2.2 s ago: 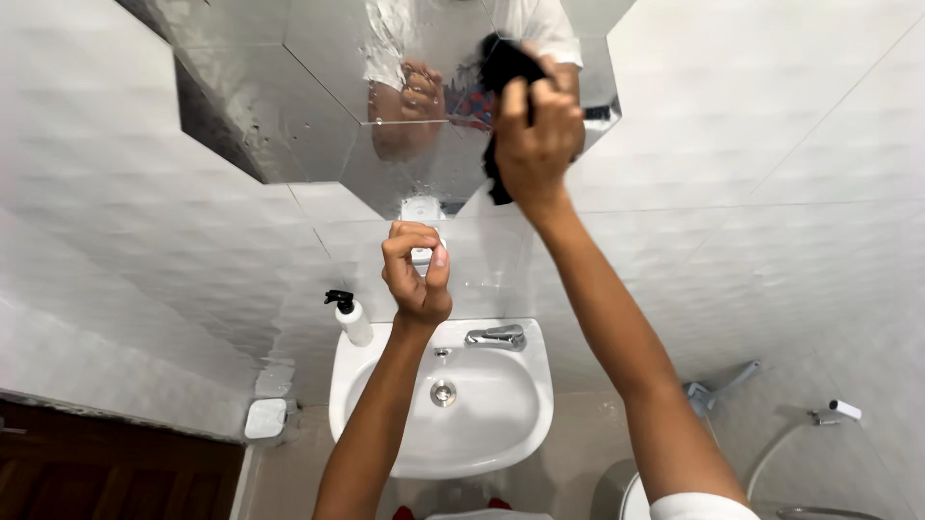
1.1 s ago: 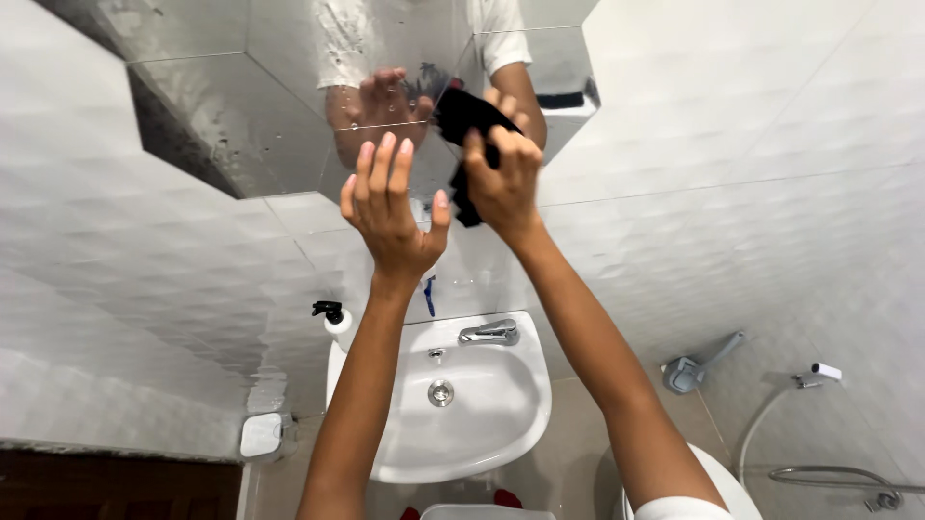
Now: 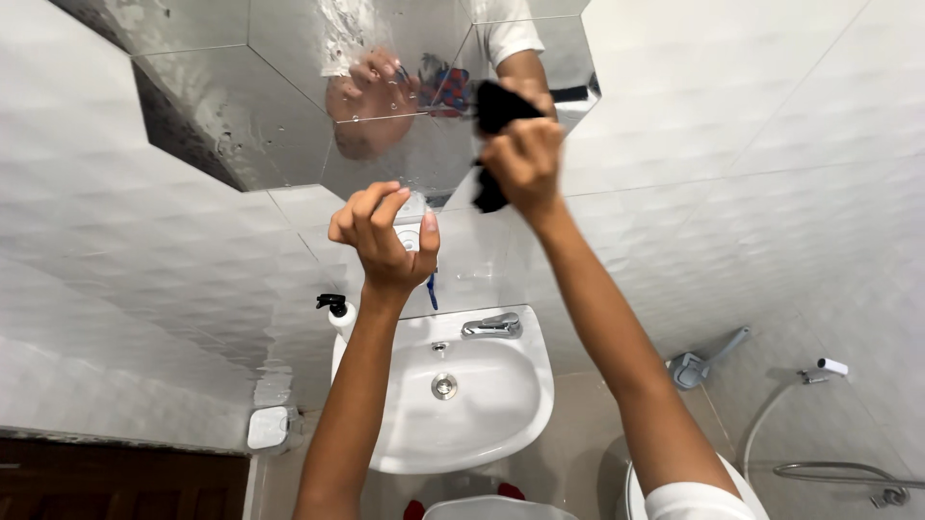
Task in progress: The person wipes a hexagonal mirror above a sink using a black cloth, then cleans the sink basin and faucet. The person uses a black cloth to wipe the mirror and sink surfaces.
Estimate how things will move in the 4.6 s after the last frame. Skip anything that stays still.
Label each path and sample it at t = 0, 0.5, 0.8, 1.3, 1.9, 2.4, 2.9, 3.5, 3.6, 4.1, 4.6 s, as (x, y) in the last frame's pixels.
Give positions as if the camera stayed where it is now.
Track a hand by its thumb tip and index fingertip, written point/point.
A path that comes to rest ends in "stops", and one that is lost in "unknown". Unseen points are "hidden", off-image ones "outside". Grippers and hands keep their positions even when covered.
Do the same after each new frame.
black cloth: (497, 127) (486, 138) (559, 84) (448, 154) (442, 152) (423, 175) (413, 195) (409, 198) (444, 181) (382, 193) (292, 82)
left hand: (427, 214)/(404, 196) (436, 223)/(414, 205) (418, 228)/(392, 211) (365, 237)/(338, 223) (335, 260)/(307, 249) (334, 257)/(306, 246) (340, 261)/(312, 250) (365, 259)/(341, 248) (365, 260)/(340, 249) (336, 258)/(308, 249) (299, 267)/(269, 257)
right hand: (490, 136)/(502, 147) (481, 147)/(488, 162) (561, 59)/(568, 75) (441, 173)/(444, 170) (433, 170)/(432, 169) (436, 192)/(433, 199) (428, 220)/(421, 228) (421, 226)/(414, 233) (453, 204)/(452, 211) (393, 221)/(384, 226) (303, 117)/(301, 119)

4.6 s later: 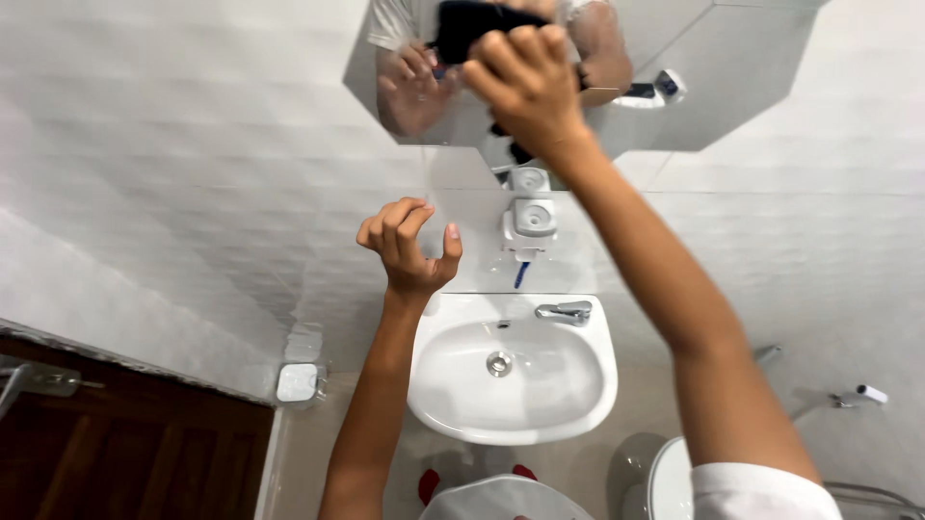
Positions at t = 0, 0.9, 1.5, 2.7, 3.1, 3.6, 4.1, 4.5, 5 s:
black cloth: (484, 36) (401, 105) (396, 48) (467, 36) (458, 117) (371, 80) (631, 84) (542, 78) (545, 12)
left hand: (449, 225)/(429, 211) (373, 229)/(347, 216) (374, 198)/(338, 157) (366, 233)/(331, 195) (367, 235)/(338, 200) (388, 215)/(357, 179) (418, 222)/(392, 189) (518, 186)/(502, 144) (527, 153)/(497, 114)
right hand: (482, 74)/(482, 76) (409, 130)/(406, 126) (390, 57)/(393, 52) (469, 41)/(470, 45) (456, 134)/(459, 137) (374, 94)/(371, 93) (637, 77)/(634, 77) (542, 103)/(546, 101) (550, 36)/(555, 16)

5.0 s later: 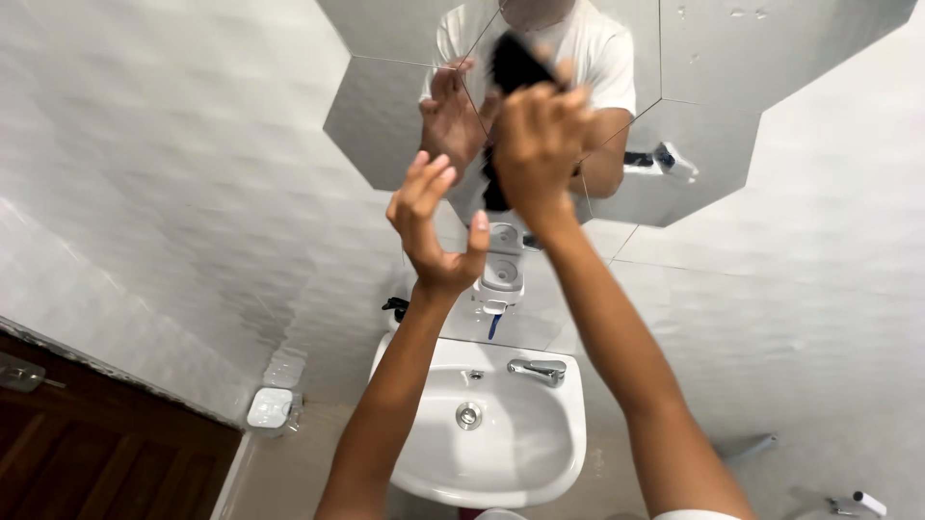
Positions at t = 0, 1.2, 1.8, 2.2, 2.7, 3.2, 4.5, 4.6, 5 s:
black cloth: (512, 90) (470, 80) (461, 110) (519, 115) (543, 111) (587, 132) (630, 165) (577, 152) (491, 185)
left hand: (478, 213)/(447, 175) (462, 196)/(434, 155) (461, 207)/(427, 164) (470, 215)/(433, 170) (465, 227)/(432, 184) (450, 235)/(417, 194) (500, 226)/(475, 188) (495, 228)/(471, 194) (470, 237)/(451, 224)
right hand: (516, 110)/(520, 94) (464, 79)/(480, 93) (457, 106)/(471, 121) (563, 19)/(573, 41) (588, 28)/(594, 51) (607, 88)/(610, 113) (655, 132)/(649, 161) (589, 129)/(592, 152) (482, 206)/(491, 211)

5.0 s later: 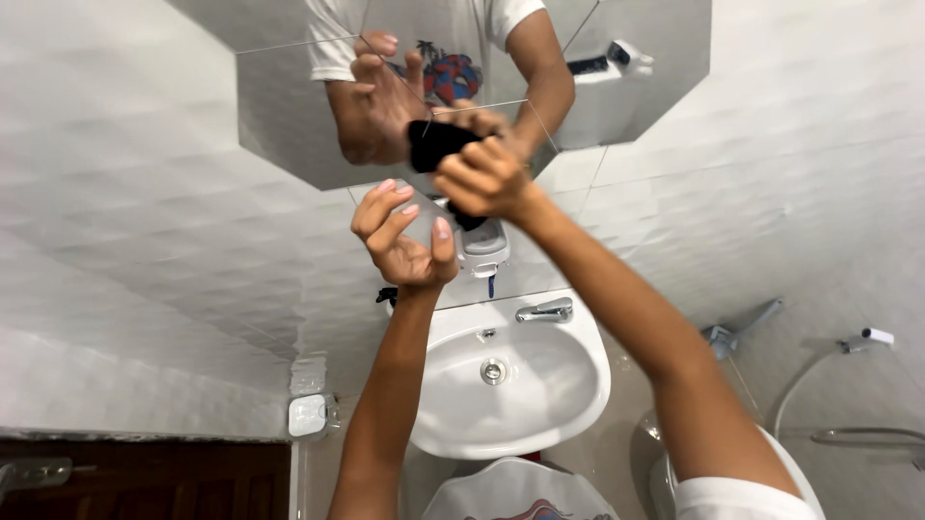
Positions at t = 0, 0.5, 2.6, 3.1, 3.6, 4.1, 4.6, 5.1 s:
black cloth: (445, 152) (569, 101) outside outside outside outside (516, 38) outside
left hand: (437, 220)/(413, 212) (431, 227)/(404, 220) (535, 136)/(505, 83) (522, 142)/(474, 94) (559, 132)/(515, 72) (558, 106)/(512, 38) (448, 130)/(386, 73) (263, 144)/(165, 84)
right hand: (442, 178)/(453, 181) (576, 61)/(582, 91) outside outside outside outside (515, 3)/(527, 13) outside

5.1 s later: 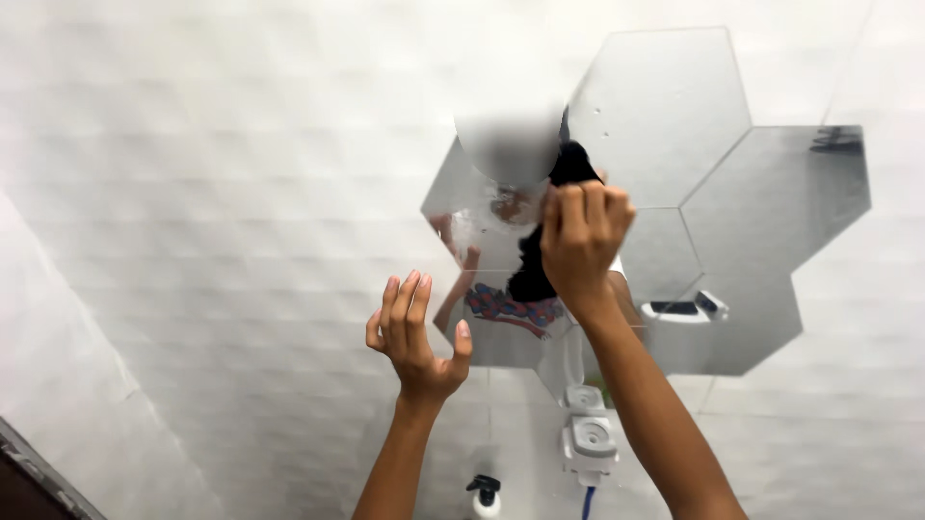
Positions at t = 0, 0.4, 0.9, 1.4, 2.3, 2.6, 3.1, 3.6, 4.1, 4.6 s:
black cloth: (546, 228) (494, 290) (445, 256) (449, 208) (482, 267) (549, 204) (576, 248) (523, 214) (568, 213) (653, 176)
left hand: (461, 322)/(427, 281) (456, 320)/(426, 280) (446, 312)/(413, 273) (421, 334)/(390, 298) (474, 346)/(441, 312) (482, 342)/(448, 308) (500, 341)/(468, 308) (507, 343)/(476, 306) (556, 348)/(529, 296) (564, 313)/(532, 256)
right hand: (547, 202)/(553, 205) (502, 278)/(506, 275) (450, 249)/(452, 246) (453, 178)/(461, 182) (486, 238)/(487, 235) (561, 164)/(570, 168) (574, 218)/(582, 225) (525, 174)/(531, 178) (583, 191)/(588, 189) (672, 133)/(676, 142)

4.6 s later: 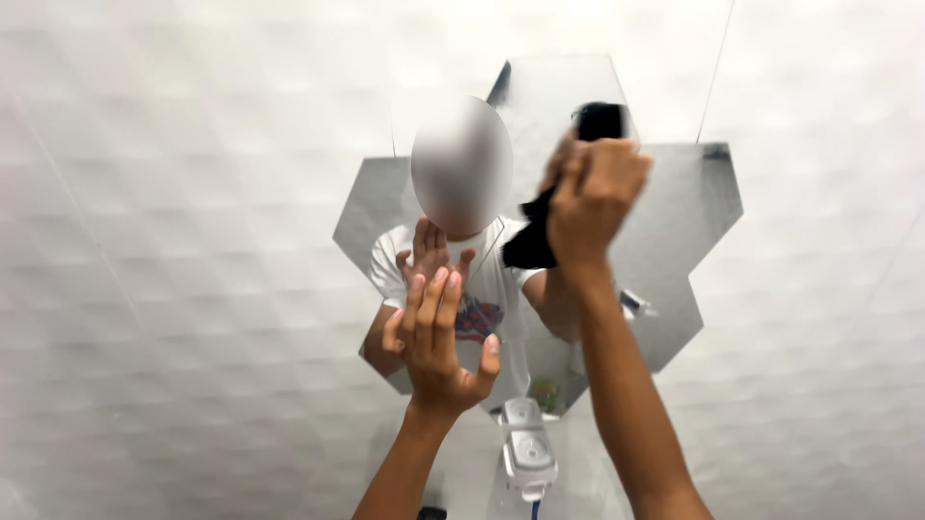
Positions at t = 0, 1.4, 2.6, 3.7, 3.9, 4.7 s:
black cloth: (561, 195) (492, 210) (471, 267) (401, 275) (377, 290) (525, 315)
left hand: (490, 335)/(453, 281) (489, 322)/(452, 271) (479, 303)/(439, 256) (378, 375)/(337, 337) (379, 371)/(340, 333) (449, 368)/(418, 329)
right hand: (574, 155)/(578, 163) (499, 175)/(502, 179) (481, 251)/(481, 247) (415, 213)/(410, 204) (383, 288)/(381, 284) (531, 293)/(538, 303)

